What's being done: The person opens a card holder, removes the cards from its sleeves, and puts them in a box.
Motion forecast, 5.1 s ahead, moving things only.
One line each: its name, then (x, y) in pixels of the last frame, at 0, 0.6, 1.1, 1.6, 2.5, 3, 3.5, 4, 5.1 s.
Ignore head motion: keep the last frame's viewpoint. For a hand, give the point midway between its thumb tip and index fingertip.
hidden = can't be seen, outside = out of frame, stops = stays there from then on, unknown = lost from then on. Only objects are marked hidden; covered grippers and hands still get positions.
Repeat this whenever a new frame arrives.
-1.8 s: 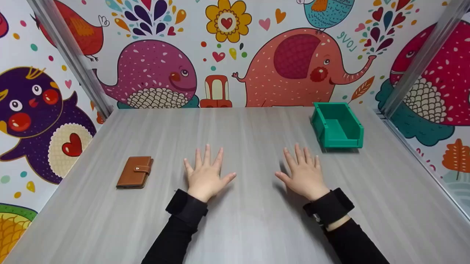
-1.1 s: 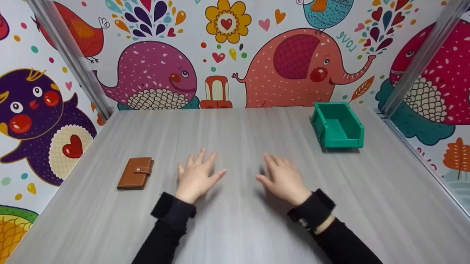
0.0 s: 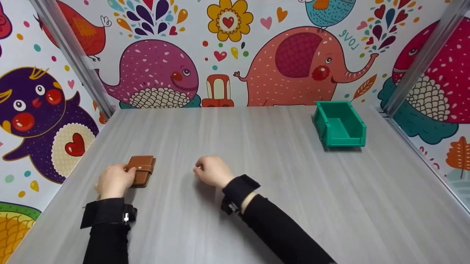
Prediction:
brown leather card holder: (140, 171) (140, 171) (143, 174) (147, 175) (151, 175) (171, 165) (204, 154) (238, 155) (257, 165)
left hand: (131, 169) (128, 175) (131, 180) (134, 184) (138, 182) (159, 174) (193, 166) (225, 167) (247, 174)
right hand: (196, 171) (179, 179) (166, 188) (158, 193) (167, 192) (184, 176) (216, 163) (250, 165) (270, 175)

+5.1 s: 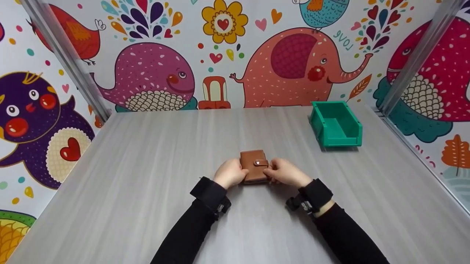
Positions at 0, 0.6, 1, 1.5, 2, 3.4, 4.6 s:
right hand: (268, 176) (269, 177) (270, 176) (270, 176) (268, 165) (262, 166) (264, 166)

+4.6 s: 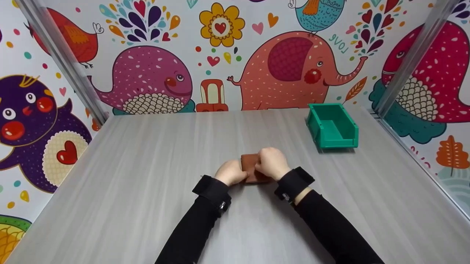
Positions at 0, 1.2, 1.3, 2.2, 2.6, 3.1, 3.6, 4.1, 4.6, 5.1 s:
right hand: (262, 168) (262, 167) (264, 166) (271, 161) (275, 161) (278, 164) (280, 166) stops

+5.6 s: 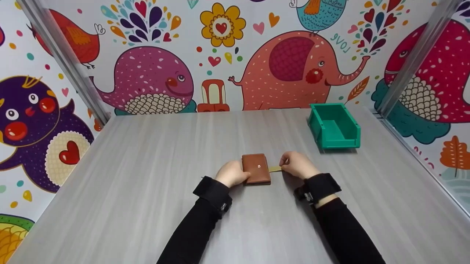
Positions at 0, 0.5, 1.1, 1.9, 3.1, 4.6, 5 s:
brown leather card holder: (256, 169) (255, 169) (257, 167) (255, 160) (255, 158) (257, 170) (255, 170)
left hand: (246, 177) (245, 178) (254, 173) (269, 177) (267, 175) (252, 166) (245, 167)

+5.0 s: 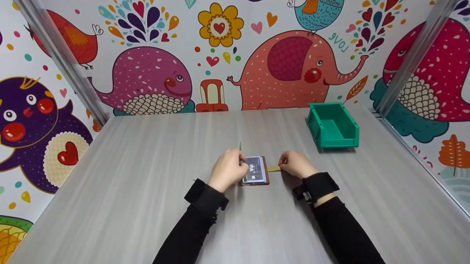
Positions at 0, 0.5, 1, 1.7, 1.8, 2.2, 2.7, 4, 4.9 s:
brown leather card holder: (253, 170) (251, 170) (248, 170) (246, 170) stops
left hand: (243, 167) (232, 168) (223, 172) (220, 174) (220, 174) (219, 176) (220, 179) stops
right hand: (281, 169) (282, 169) (282, 169) (282, 169) (282, 169) (281, 169) (282, 170) (270, 164) (263, 170)

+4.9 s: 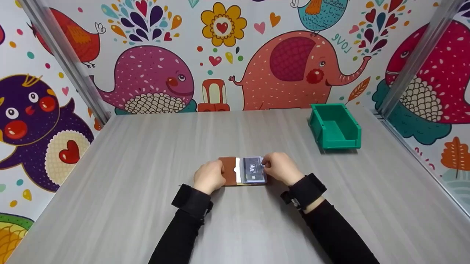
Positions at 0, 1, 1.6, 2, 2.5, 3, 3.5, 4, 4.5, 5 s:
left hand: (221, 180) (221, 180) (222, 178) (229, 175) (238, 176) (240, 178) stops

